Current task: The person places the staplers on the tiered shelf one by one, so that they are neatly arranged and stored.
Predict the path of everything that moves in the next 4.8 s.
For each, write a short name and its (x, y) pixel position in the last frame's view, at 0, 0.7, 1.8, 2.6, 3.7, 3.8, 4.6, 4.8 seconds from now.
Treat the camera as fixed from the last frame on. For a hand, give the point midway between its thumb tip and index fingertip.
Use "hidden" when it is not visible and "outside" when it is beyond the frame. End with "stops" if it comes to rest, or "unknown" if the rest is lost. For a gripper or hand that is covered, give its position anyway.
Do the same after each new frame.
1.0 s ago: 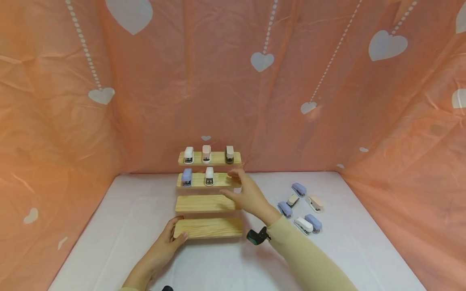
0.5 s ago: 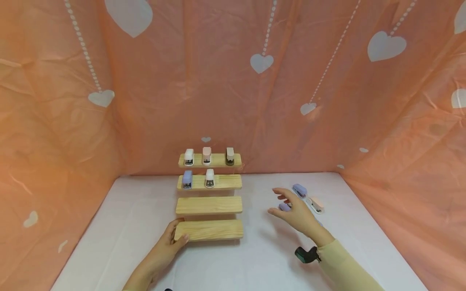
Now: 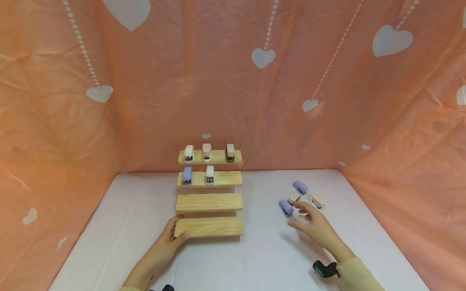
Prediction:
white mini stapler: (300, 219) (300, 219) (300, 227) (293, 225) (255, 190) (251, 186) (233, 173) (232, 173)
right hand: (287, 212) (292, 218) (293, 226) (287, 224) (250, 190) (246, 187) (229, 173) (229, 173)

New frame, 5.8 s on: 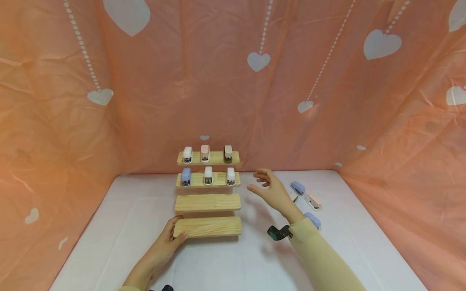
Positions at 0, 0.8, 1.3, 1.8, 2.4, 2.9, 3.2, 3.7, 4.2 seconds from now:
lavender mini stapler: (284, 207) (284, 207) (282, 205) (280, 207) (277, 210) (276, 212) (273, 211) (265, 206) (254, 203)
right hand: (248, 178) (275, 199) (273, 203) (273, 206) (271, 210) (270, 212) (268, 211) (260, 206) (251, 204)

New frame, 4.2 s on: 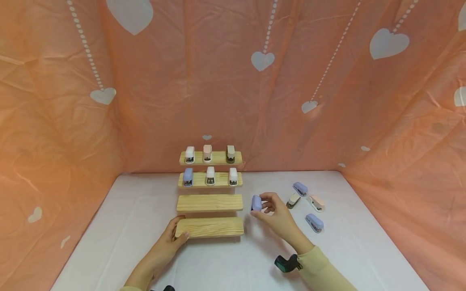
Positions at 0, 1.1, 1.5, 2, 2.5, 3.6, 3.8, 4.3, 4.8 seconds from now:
lavender mini stapler: (256, 204) (205, 205) (191, 200) (188, 200) stops
right hand: (253, 205) (203, 209) (189, 205) (186, 205) (183, 204) (226, 205) (239, 203) (276, 195) (289, 193)

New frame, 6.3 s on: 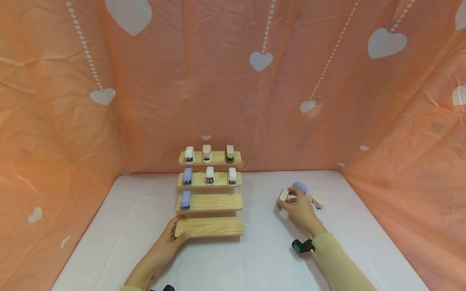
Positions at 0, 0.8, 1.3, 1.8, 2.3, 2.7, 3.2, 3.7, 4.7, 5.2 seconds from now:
cream and olive mini stapler: (283, 196) (261, 198) (247, 203) (229, 203) (212, 201) stops
right hand: (280, 196) (257, 200) (243, 204) (225, 204) (208, 202) (205, 200) (206, 202) (206, 201) (207, 202) (240, 207)

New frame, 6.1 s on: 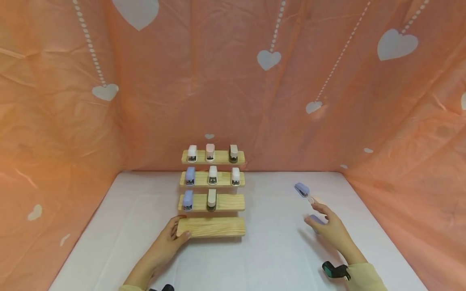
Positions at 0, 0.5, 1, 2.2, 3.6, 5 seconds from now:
lavender mini stapler: (316, 220) (316, 220) (316, 222) (303, 218) (236, 199) (235, 200)
right hand: (306, 211) (307, 215) (306, 218) (299, 214) (232, 200) (255, 199)

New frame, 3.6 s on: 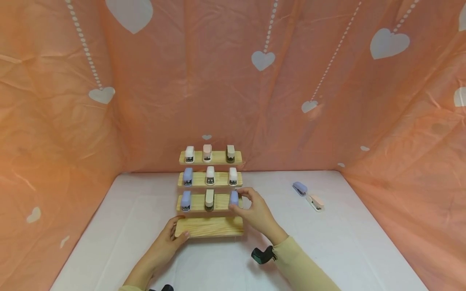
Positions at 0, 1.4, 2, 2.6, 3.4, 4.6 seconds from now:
pale pink mini stapler: (316, 203) (316, 203) (316, 203) (316, 203) (315, 200) (307, 207)
right hand: (230, 199) (252, 199) (293, 194) (305, 193) (307, 197) (305, 201)

